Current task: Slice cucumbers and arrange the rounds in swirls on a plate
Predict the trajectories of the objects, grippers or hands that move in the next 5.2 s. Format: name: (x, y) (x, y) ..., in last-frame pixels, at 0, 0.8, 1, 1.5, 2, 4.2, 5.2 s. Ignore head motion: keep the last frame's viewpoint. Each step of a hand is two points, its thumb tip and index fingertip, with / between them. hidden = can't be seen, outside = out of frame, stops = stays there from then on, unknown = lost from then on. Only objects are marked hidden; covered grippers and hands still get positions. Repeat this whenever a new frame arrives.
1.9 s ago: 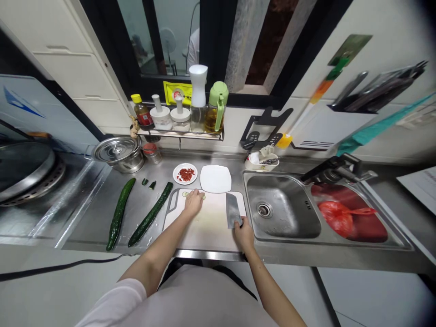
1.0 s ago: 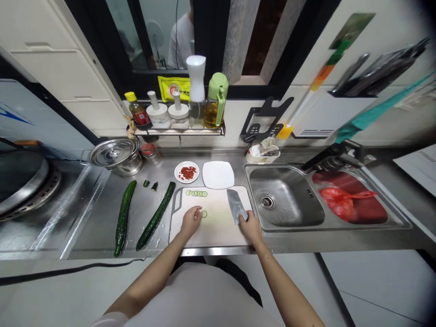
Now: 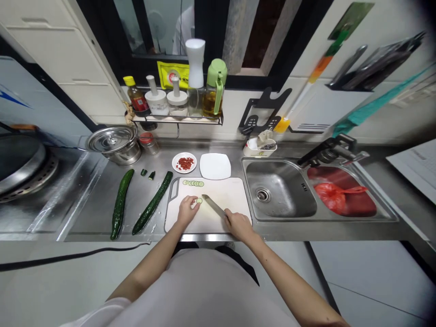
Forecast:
kitchen knife: (217, 210) (212, 212) (211, 213) (211, 212) (214, 215) (224, 209) (227, 205)
cucumber slice: (199, 201) (199, 201) (199, 201) (200, 200) (198, 201) (184, 193) (184, 193)
left hand: (198, 203)/(198, 199) (197, 203)/(198, 199) (197, 203)/(198, 199) (197, 203)/(198, 199) (197, 203)/(198, 199) (184, 195)/(185, 191) (201, 185)/(203, 185)
right hand: (227, 217)/(226, 215) (224, 222)/(220, 220) (225, 225)/(219, 220) (223, 224)/(217, 219) (224, 223)/(221, 222) (231, 216)/(227, 216) (233, 214)/(232, 214)

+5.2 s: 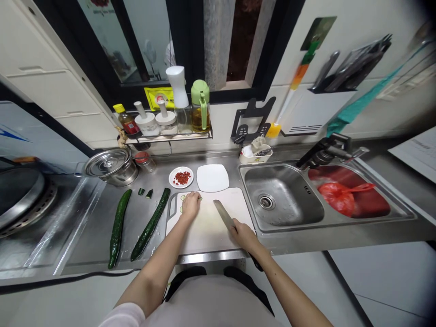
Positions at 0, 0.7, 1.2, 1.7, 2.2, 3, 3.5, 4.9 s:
kitchen knife: (226, 218) (218, 223) (215, 224) (214, 224) (213, 223) (212, 222) (219, 228) (223, 225)
cucumber slice: (200, 198) (200, 211) (200, 211) (200, 211) (200, 211) (200, 211) (200, 211) (182, 211)
left hand: (198, 199)/(200, 198) (196, 211)/(197, 209) (195, 209)/(197, 208) (195, 209)/(197, 210) (196, 209)/(197, 209) (195, 209)/(197, 209) (198, 211)/(198, 209) (178, 212)/(181, 210)
right hand: (233, 228)/(232, 227) (229, 232)/(227, 231) (226, 233)/(224, 232) (226, 234)/(222, 232) (224, 232)/(220, 230) (223, 231)/(219, 229) (230, 237)/(227, 235) (233, 235)/(231, 234)

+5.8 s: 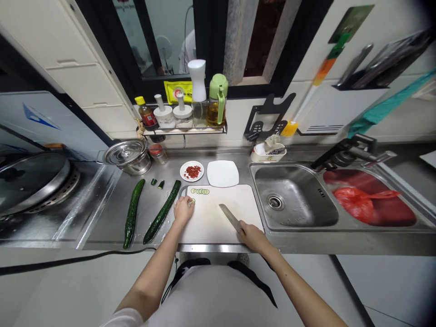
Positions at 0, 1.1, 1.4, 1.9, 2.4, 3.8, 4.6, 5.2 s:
cucumber slice: (207, 192) (208, 191) (208, 191) (211, 207) stops
left hand: (192, 202)/(192, 202) (205, 192)/(207, 191) (205, 191)/(208, 191) (206, 208)/(208, 205) stops
right hand: (242, 230)/(240, 229) (242, 230)/(240, 230) (242, 231)/(240, 229) (241, 231)/(239, 229) (237, 232)/(234, 230) (235, 226)/(231, 224) (236, 227)/(231, 224) (243, 234)/(238, 231)

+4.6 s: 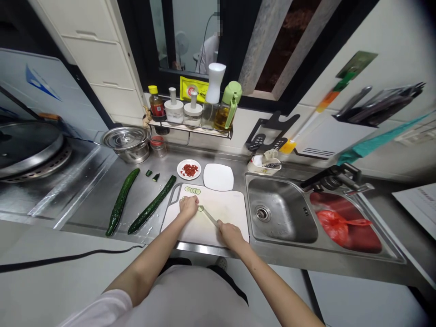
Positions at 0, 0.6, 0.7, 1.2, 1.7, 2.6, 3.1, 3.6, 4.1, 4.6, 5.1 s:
kitchen knife: (213, 221) (218, 226) (219, 227) (225, 222) (224, 220) (224, 220) (223, 219) (224, 220) (224, 220) (218, 223) (217, 221)
cucumber slice: (201, 208) (201, 208) (201, 208) (201, 208) (187, 204) (184, 204) hidden hidden hidden hidden hidden
cucumber slice: (198, 192) (198, 192) (198, 192) (198, 192) (198, 192) (198, 192) (198, 192) (199, 192) (204, 206) stops
left hand: (196, 204)/(198, 203) (198, 205)/(199, 204) (199, 206)/(199, 205) (198, 206)/(201, 203) (182, 204)/(185, 201) (180, 202)/(182, 203) (194, 193)/(195, 189) (197, 190)/(199, 191) (201, 204)/(202, 204) stops
right hand: (224, 230)/(219, 226) (230, 238)/(225, 234) (229, 237)/(226, 235) (231, 232)/(230, 231) (230, 231)/(229, 232) (229, 230)/(228, 230) (230, 230)/(229, 230) (231, 231)/(228, 230) (232, 231)/(229, 230) (227, 232)/(224, 231) (227, 232)/(224, 231)

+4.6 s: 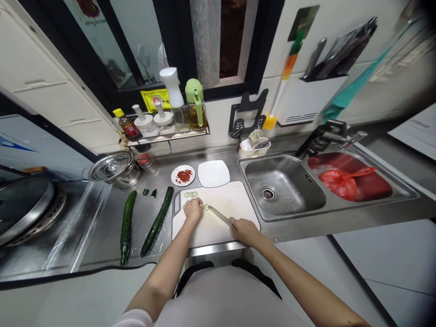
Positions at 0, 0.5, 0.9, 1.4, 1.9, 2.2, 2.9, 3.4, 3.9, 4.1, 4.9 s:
kitchen knife: (223, 219) (222, 217) (221, 216) (221, 216) (219, 215) (219, 214) (221, 216) (225, 219) (230, 213) (231, 207) (228, 206)
cucumber slice: (206, 207) (206, 207) (206, 207) (206, 207) (206, 207) (206, 207) (206, 207) (206, 207) (208, 207) (207, 207) (187, 213)
left hand: (202, 205)/(201, 205) (203, 204)/(202, 204) (203, 204)/(202, 205) (202, 204)/(202, 205) (201, 205)/(202, 205) (201, 205)/(202, 205) (201, 205)/(202, 205) (201, 204)/(202, 206) (205, 204)/(204, 203) (206, 206)/(206, 205) (183, 214)/(183, 211)
right hand: (235, 225)/(232, 225) (234, 225)/(232, 225) (235, 224)/(232, 223) (233, 222)/(230, 222) (232, 222)/(229, 221) (231, 221)/(228, 220) (234, 224)/(230, 222) (238, 228)/(234, 226) (240, 223)/(238, 221) (240, 217)/(239, 215) (236, 214)/(236, 213)

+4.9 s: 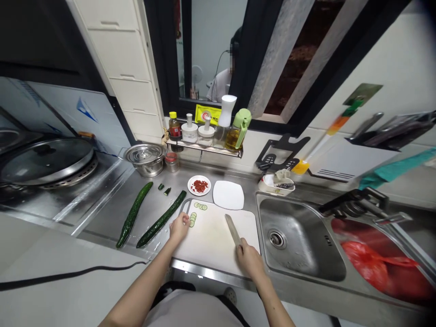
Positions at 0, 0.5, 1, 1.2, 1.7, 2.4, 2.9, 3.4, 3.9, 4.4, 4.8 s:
kitchen knife: (234, 233) (233, 233) (233, 232) (233, 232) (233, 233) (234, 232) (233, 234) (226, 237) (223, 240) stops
cucumber slice: (204, 207) (204, 207) (204, 207) (204, 207) (204, 207) (207, 209) (212, 225) stops
left hand: (188, 222)/(188, 220) (187, 221)/(188, 219) (187, 221)/(189, 220) (189, 220)/(190, 218) (203, 207)/(205, 203) (206, 209)/(207, 210) (208, 222)/(210, 222) (208, 220)/(208, 219) stops
right hand: (240, 246)/(240, 244) (239, 245)/(239, 244) (239, 245)/(239, 243) (240, 245)/(239, 244) (240, 246)/(239, 245) (241, 246)/(239, 245) (241, 247)/(239, 245) (234, 250)/(233, 249) (233, 254)/(231, 253) stops

